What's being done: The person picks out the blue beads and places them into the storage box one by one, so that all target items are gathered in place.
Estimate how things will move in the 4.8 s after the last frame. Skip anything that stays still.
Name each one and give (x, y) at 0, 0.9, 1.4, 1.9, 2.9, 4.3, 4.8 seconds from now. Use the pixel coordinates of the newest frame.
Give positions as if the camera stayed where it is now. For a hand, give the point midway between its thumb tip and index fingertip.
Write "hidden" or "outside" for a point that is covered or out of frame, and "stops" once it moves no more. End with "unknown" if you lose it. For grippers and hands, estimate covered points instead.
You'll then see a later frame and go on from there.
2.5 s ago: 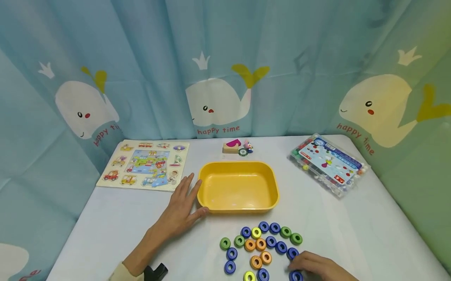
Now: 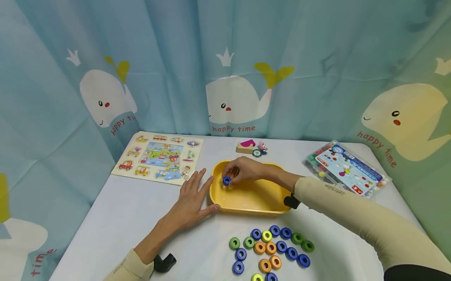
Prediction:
blue ring bead: (303, 260) (303, 260) (303, 260) (303, 260) (302, 244) (233, 182) (233, 185)
right hand: (235, 182) (235, 181) (291, 213) (308, 260) (309, 243) (241, 183) (241, 184)

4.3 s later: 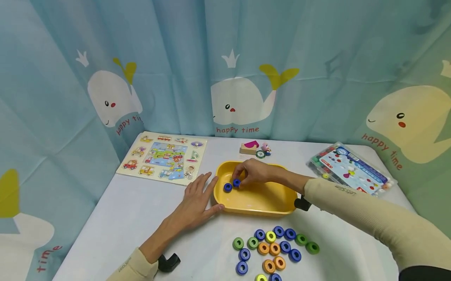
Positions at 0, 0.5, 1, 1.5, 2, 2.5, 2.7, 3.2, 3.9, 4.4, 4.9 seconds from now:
blue ring bead: (295, 255) (295, 255) (295, 255) (295, 255) (296, 256) (294, 255) (291, 245) (265, 184) (247, 184) stops
right hand: (245, 184) (245, 185) (278, 184) (308, 248) (303, 258) (301, 256) (299, 245) (274, 186) (255, 186) (255, 187) (292, 195)

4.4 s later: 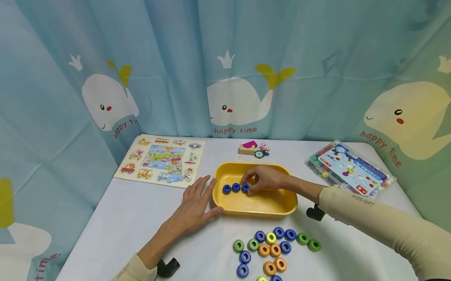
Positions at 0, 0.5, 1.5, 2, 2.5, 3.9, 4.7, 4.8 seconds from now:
blue ring bead: (285, 247) (285, 247) (286, 248) (287, 247) (283, 205) (255, 186) stops
right hand: (254, 188) (291, 196) (293, 250) (293, 249) (291, 206) (262, 186) (316, 216) (311, 223)

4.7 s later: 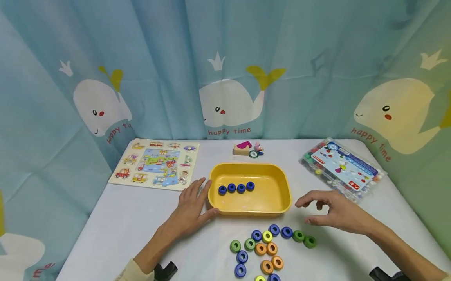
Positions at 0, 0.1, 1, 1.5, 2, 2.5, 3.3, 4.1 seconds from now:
blue ring bead: (287, 232) (287, 232) (288, 233) (282, 194) (256, 184) (253, 195) stops
right hand: (309, 213) (305, 220) (295, 234) (290, 195) (264, 185) (260, 197) (284, 192) (285, 233)

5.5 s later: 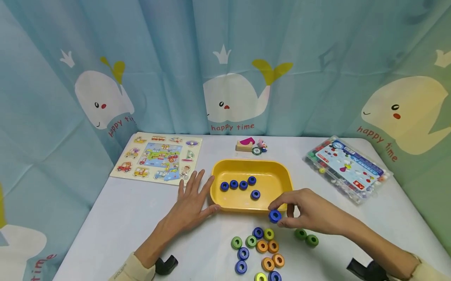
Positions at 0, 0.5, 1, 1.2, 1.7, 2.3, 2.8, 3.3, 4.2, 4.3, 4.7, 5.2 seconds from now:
blue ring bead: (276, 215) (247, 190) (242, 197) stops
blue ring bead: (275, 277) (275, 277) (275, 277) (275, 277) (275, 277) (275, 277) (275, 277) (274, 279) (279, 215) (274, 202) (262, 182) (260, 184)
right hand: (281, 217) (255, 192) (249, 199) (249, 200) (254, 195) (296, 261) (287, 279) outside (288, 215) (285, 202) (271, 183) (269, 185)

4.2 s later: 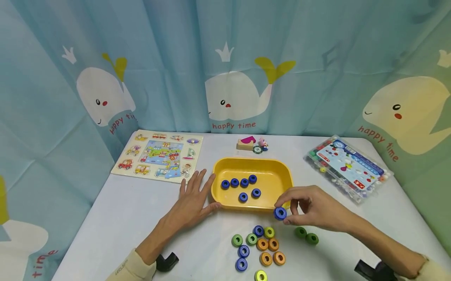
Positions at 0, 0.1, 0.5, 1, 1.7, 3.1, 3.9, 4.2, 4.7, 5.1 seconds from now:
blue ring bead: (280, 213) (276, 201) (263, 180) (261, 183) stops
right hand: (289, 213) (286, 201) (272, 181) (270, 184) (269, 183) (266, 231) stops

